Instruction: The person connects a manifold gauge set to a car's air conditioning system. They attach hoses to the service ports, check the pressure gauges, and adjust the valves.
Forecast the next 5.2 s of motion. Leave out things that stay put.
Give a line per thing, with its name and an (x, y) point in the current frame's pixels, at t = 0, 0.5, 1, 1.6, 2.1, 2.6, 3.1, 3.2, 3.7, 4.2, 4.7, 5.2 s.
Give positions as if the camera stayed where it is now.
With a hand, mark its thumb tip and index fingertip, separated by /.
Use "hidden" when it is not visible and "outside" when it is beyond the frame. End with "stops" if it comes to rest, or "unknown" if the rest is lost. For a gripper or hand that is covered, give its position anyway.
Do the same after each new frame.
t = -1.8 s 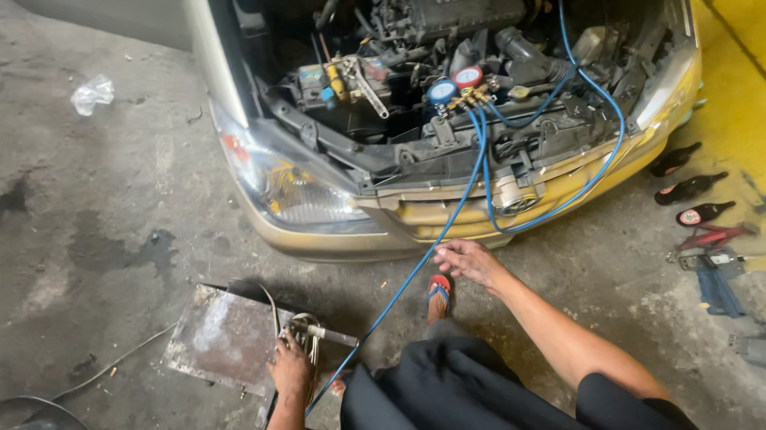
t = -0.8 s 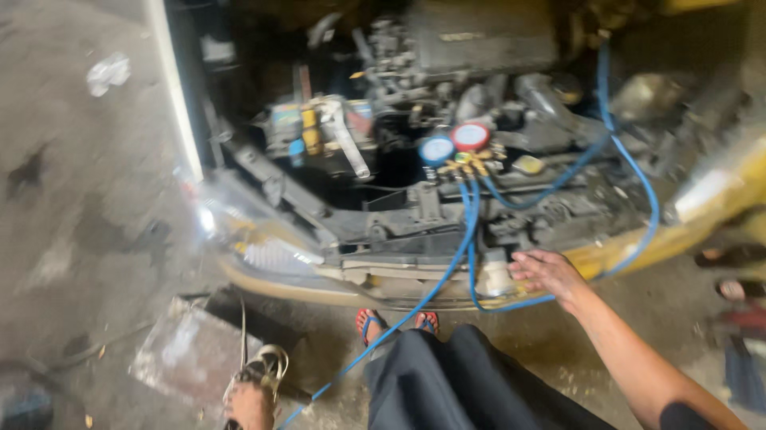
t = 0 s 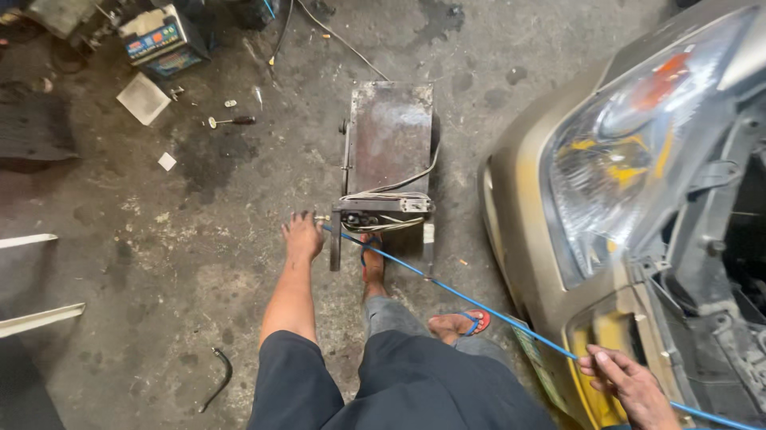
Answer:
long blue charging hose: (527, 331) (482, 338) (453, 334) (421, 328) (419, 342) (421, 338) (403, 346) (386, 321) (404, 260) (406, 289) (401, 293) (400, 296)
left hand: (321, 222)/(312, 210) (317, 243)/(315, 244) (316, 242)/(313, 247) (318, 243)/(314, 246) (319, 240)/(314, 247) (316, 239)/(314, 248) (278, 246)/(285, 264) (243, 177)/(266, 196) (270, 143)/(272, 148) (315, 179)/(318, 179) stops
right hand: (600, 355)/(587, 350) (467, 304)/(467, 307) (406, 234)/(422, 221) (402, 215)/(413, 219) (402, 219)/(412, 224) (399, 215)/(411, 220) (394, 211)/(406, 215) (393, 210)/(407, 211) (374, 239)/(399, 211) (384, 203)/(389, 202) stops

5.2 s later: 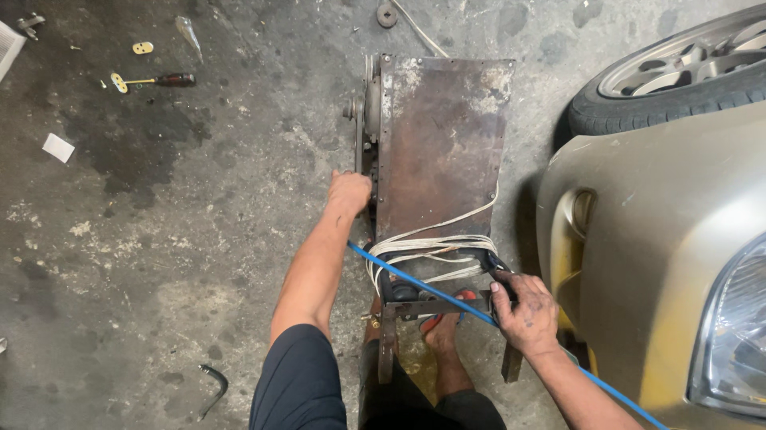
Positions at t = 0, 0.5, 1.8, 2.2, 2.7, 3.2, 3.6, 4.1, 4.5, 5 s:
long blue charging hose: (473, 312) (468, 305) (467, 305) (468, 308) (577, 339) (532, 253) stops
left hand: (363, 189)/(365, 191) (360, 189)/(360, 190) (361, 187)/(360, 190) (352, 192)/(351, 191) (356, 177)/(353, 175) (466, 263)/(459, 249) (544, 236)/(530, 219) (586, 341)/(564, 318) outside outside
right hand: (495, 286)/(499, 276) (492, 284)/(496, 272) (490, 278)/(494, 266) (491, 277)/(494, 265) (496, 254)/(498, 236) (583, 282)/(591, 268) (615, 359)/(615, 343) outside outside outside

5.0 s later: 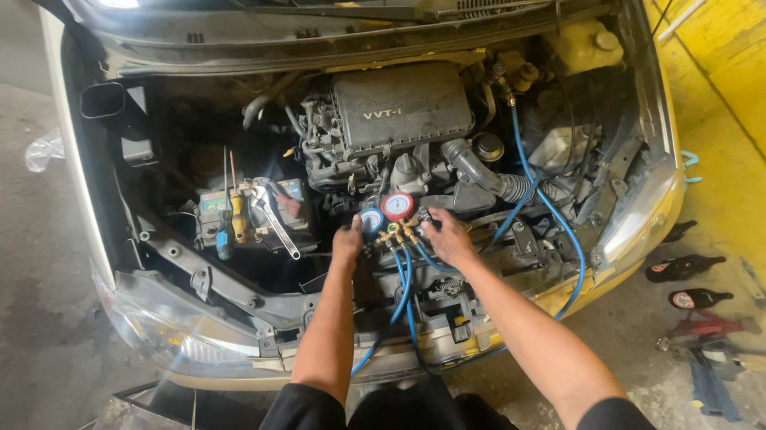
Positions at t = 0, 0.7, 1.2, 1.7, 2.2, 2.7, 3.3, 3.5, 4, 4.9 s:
manifold gauge set with red and blue dials: (391, 222) (429, 276) (404, 279) (417, 274) (421, 271) (410, 274) (420, 261) (422, 256) (419, 253) (387, 270)
blue service hose: (517, 209) (517, 209) (517, 209) (517, 209) (517, 209) (517, 209) (517, 209) (517, 209) (517, 209) (475, 210)
left hand: (360, 216)/(350, 223) (391, 265)/(380, 250) (349, 269)/(361, 281) (385, 285)/(377, 271) (374, 274)/(373, 269) (385, 278)/(360, 265) (394, 275)/(378, 263) (391, 276)/(376, 257) (387, 266)/(374, 258) (404, 307)/(366, 299)
right hand: (423, 222)/(431, 207) (465, 273)/(452, 278) (440, 285)/(434, 277) (439, 259)/(429, 249) (438, 257)/(430, 244) (434, 259)/(434, 239) (457, 287)/(458, 260) (455, 284)/(458, 256) (455, 286)/(466, 256) (440, 269)/(436, 259)

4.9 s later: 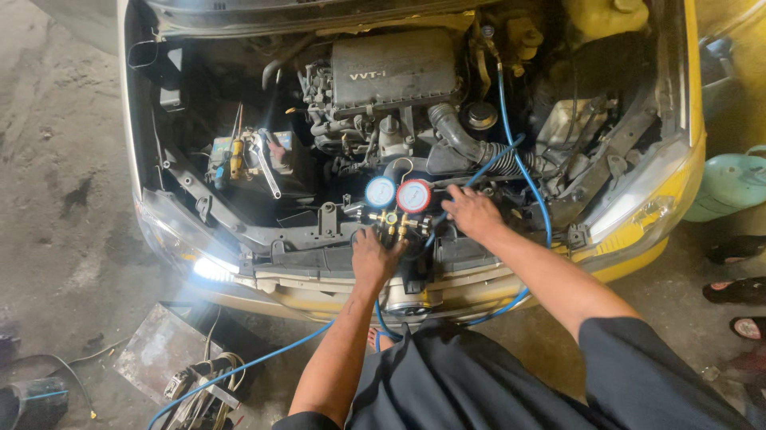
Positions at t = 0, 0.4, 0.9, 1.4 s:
manifold gauge set with red and blue dials: (395, 207) (395, 200) (438, 225) (414, 213)
blue service hose: (493, 160) (521, 186) (533, 197) (537, 191)
left hand: (406, 242)/(374, 232) (410, 240)/(383, 232) (420, 249)/(401, 247) (420, 255)/(406, 252)
right hand: (450, 215)/(447, 205) (481, 230)/(482, 222) (490, 244)/(492, 226) (446, 205)/(445, 186)

